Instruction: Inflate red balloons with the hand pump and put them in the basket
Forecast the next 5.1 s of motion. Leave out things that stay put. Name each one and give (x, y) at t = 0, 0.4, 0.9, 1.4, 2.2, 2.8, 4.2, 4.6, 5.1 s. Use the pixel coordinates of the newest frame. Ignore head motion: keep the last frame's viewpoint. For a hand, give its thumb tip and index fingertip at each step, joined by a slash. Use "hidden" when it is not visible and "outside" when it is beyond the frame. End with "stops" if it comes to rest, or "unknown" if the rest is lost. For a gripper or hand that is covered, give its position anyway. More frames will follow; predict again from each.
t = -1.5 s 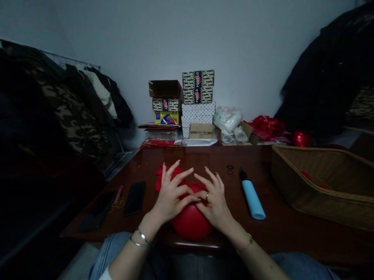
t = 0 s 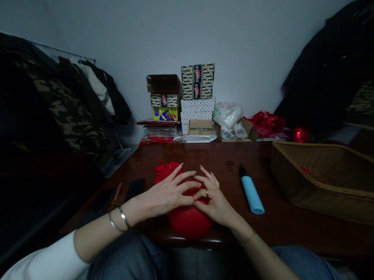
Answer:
left hand: (189, 203)/(197, 206) (190, 205)/(193, 203) (192, 204)/(195, 207) (192, 203)/(196, 204) (186, 205)/(195, 203) (186, 201)/(191, 205) (187, 199)/(191, 198) (188, 198)/(193, 200) (190, 201)/(193, 202)
right hand: (194, 202)/(193, 204) (192, 203)/(192, 205) (191, 205)/(191, 207) (192, 204)/(190, 204) (192, 204)/(194, 205) (193, 203)/(192, 203) (190, 206)/(193, 207) (190, 208)/(193, 209) (189, 209)/(193, 210)

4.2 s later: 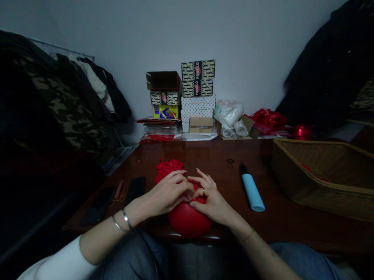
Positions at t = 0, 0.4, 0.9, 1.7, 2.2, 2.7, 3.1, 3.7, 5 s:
large inflated red balloon: (190, 210) (190, 211) (190, 211) (191, 210) (190, 208) (189, 206) (190, 204) (190, 204) (192, 201)
left hand: (188, 197)/(191, 196) (189, 196)/(194, 197) (191, 198)/(194, 199) (192, 201)/(191, 203) (186, 197)/(185, 204) (179, 194)/(181, 199) (184, 200)/(191, 192) (187, 195)/(191, 193) (186, 194)/(190, 187)
right hand: (191, 203)/(193, 205) (191, 205)/(194, 206) (190, 207)/(194, 208) (192, 205)/(194, 206) (192, 204)/(193, 204) (193, 201)/(194, 200) (194, 193)/(194, 193) (194, 194)/(192, 195) (196, 192)/(196, 192)

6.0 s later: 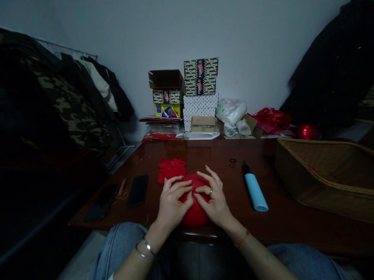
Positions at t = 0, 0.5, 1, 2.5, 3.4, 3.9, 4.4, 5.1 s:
large inflated red balloon: (193, 201) (193, 201) (191, 201) (189, 199) (191, 200) (189, 201) (194, 195) (197, 185)
left hand: (189, 192)/(194, 189) (187, 192)/(191, 190) (189, 192)/(192, 194) (191, 191)/(195, 189) (190, 191)/(191, 178) (193, 194)/(197, 181) stops
right hand: (197, 194)/(195, 194) (196, 194)/(195, 195) (195, 193)/(196, 193) (197, 190)/(193, 191) (199, 190)/(196, 189) (197, 194)/(191, 191) (198, 194)/(194, 190) (193, 203)/(201, 172)

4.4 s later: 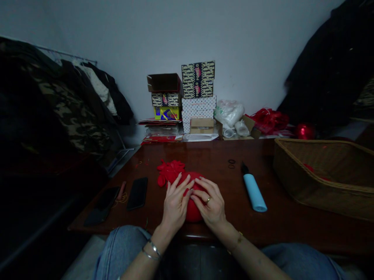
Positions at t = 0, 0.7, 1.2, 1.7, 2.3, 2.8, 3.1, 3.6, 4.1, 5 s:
large inflated red balloon: (192, 197) (194, 186) (204, 176) (227, 163) (278, 148) (317, 145) (330, 148) (334, 158) (331, 169) (331, 169)
left hand: (188, 193)/(194, 181) (187, 191)/(194, 181) (203, 183)/(213, 171) (237, 173)/(252, 162) (306, 159)/(330, 146) (363, 154)/outside outside outside/(361, 138) unknown
right hand: (196, 195)/(192, 192) (192, 205)/(199, 174) (209, 194)/(220, 164) (239, 181)/(257, 152) (298, 169)/(341, 136) (344, 166)/outside (357, 170)/outside (350, 175)/outside (276, 167)/(299, 143) (231, 183)/(234, 167)

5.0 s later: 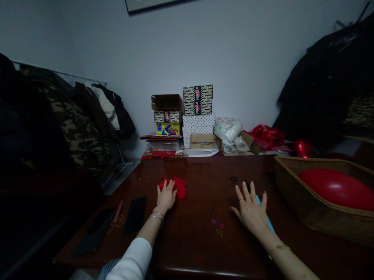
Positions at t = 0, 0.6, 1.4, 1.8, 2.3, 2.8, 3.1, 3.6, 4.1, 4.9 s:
light blue hand pump: (261, 208) (261, 208) (258, 205) (243, 199) (213, 209) (214, 210) (213, 212) (211, 215) (205, 220) (197, 219)
left hand: (176, 190)/(175, 182) (170, 191)/(172, 189) (177, 188)/(176, 190) (178, 186)/(180, 185) (179, 184)/(179, 183) (185, 185)/(186, 185) (186, 187)/(191, 187) (186, 186)/(191, 188) (181, 188)/(186, 191) (180, 187)/(183, 193)
right hand: (235, 205)/(237, 187) (244, 208)/(248, 192) (257, 212)/(258, 199) (246, 208)/(245, 192) (228, 223)/(215, 200) (227, 225)/(215, 202) (227, 228)/(215, 203) (223, 229)/(213, 205) (212, 237)/(208, 210) (204, 235)/(200, 211)

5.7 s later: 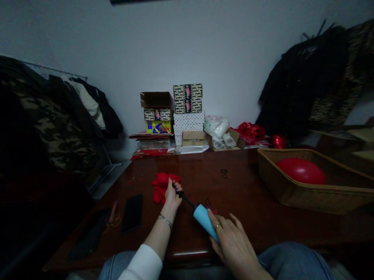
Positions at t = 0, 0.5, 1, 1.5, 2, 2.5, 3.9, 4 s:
light blue hand pump: (204, 218) (199, 210) (194, 209) (203, 219) (202, 212) (201, 209) (195, 207) (194, 207)
left hand: (171, 178)/(174, 182) (177, 180)/(181, 184) (175, 180)/(176, 185) (174, 178)/(175, 181) (178, 180)/(179, 185) (178, 181)/(179, 182) (178, 178)/(178, 184) (178, 178)/(177, 184)
right hand: (216, 235)/(208, 211) (208, 222)/(202, 201) (203, 221)/(199, 201) (215, 236)/(207, 211) (212, 226)/(205, 204) (211, 221)/(205, 201) (204, 221)/(200, 199) (205, 222)/(200, 201)

